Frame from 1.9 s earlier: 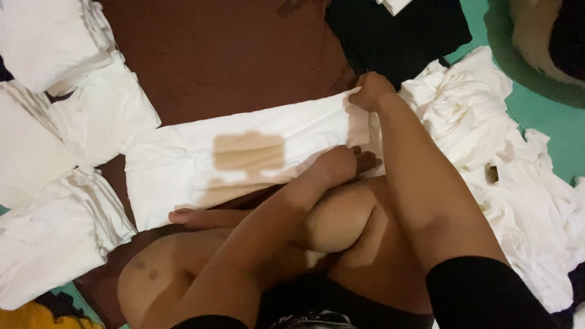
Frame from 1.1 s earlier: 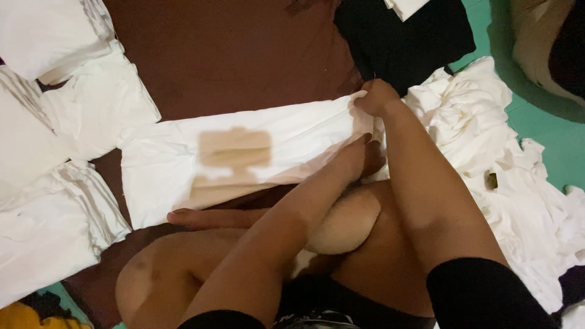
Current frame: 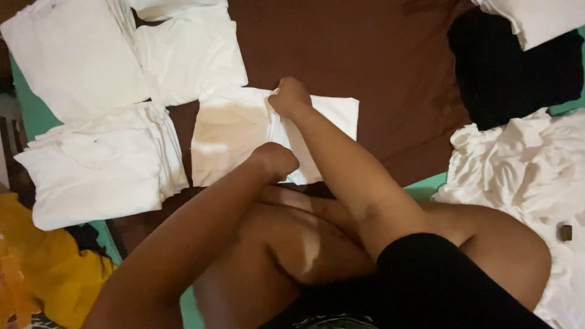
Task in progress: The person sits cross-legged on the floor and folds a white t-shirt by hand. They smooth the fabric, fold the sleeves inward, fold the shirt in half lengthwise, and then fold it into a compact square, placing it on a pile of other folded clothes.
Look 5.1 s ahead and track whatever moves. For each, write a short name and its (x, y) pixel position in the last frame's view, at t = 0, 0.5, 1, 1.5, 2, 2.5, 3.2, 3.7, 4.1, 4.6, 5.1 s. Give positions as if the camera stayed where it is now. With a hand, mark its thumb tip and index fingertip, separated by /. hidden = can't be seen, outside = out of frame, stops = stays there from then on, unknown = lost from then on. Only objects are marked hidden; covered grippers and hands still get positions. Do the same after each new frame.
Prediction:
white t-shirt: (274, 137) (271, 139) (274, 139) (280, 139) (278, 140) (277, 140) (248, 133) (234, 139) (232, 137) (237, 126) (269, 139)
left hand: (283, 178)/(285, 169) (248, 141)/(243, 139) (251, 153)/(244, 100) (246, 140)/(246, 112) (255, 135)/(247, 102) (351, 184)/(349, 155) (288, 157)/(274, 154) (204, 170)/(201, 167) (216, 161)/(196, 157) (220, 124)/(223, 124) (236, 141)/(241, 141)
right hand: (270, 100)/(279, 97) (263, 134)/(260, 106) (257, 137)/(269, 104) (346, 119)/(354, 109) (354, 126)/(357, 130) (352, 105)/(360, 111) (297, 81)/(299, 89) (207, 112)/(205, 102) (218, 176)/(216, 137) (234, 148)/(230, 124) (271, 148)/(272, 129)

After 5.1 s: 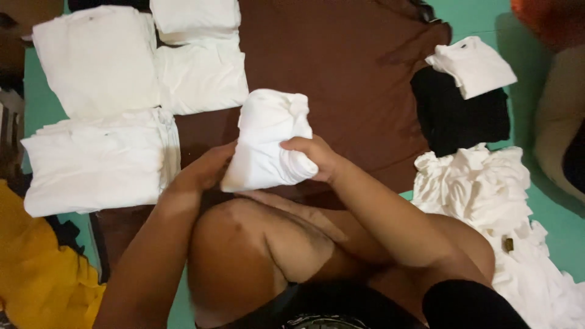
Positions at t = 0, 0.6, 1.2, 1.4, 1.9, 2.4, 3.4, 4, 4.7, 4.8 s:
white t-shirt: (270, 142) (334, 144) (332, 150) (333, 150) (330, 151) (328, 152) (331, 151) (336, 150) (331, 149) (329, 150)
left hand: (241, 142)/(241, 146) (310, 145)/(295, 129) (304, 131)/(296, 129) (305, 129)/(294, 124) (296, 123)/(290, 125) (294, 125)/(288, 128) (299, 116)/(294, 122) (341, 129)/(343, 119) (363, 120)/(359, 120) (363, 120)/(359, 120)
right hand: (276, 143)/(274, 133) (364, 169)/(366, 168) (370, 139)/(378, 136) (371, 140)/(372, 141) (373, 142)/(372, 143) (369, 141)/(368, 146) (374, 134)/(371, 135) (376, 133)/(375, 126) (363, 184)/(367, 184) (363, 188)/(368, 189)

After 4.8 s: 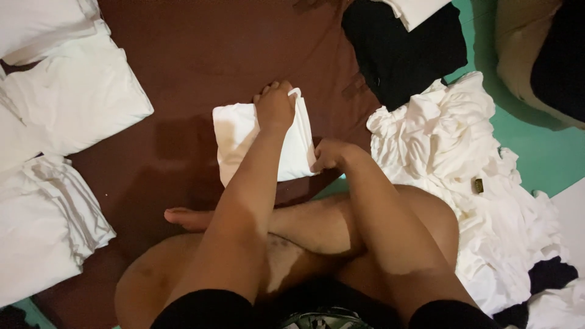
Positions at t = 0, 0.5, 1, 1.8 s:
white t-shirt: (266, 139) (270, 140) (262, 138) (94, 69)
left hand: (293, 93)/(289, 93) (249, 94)/(229, 78) (234, 129)/(217, 127) (53, 78)/(44, 71)
right hand: (315, 169)/(321, 168) (303, 150)/(315, 145) (290, 138)/(296, 129) (128, 67)/(130, 50)

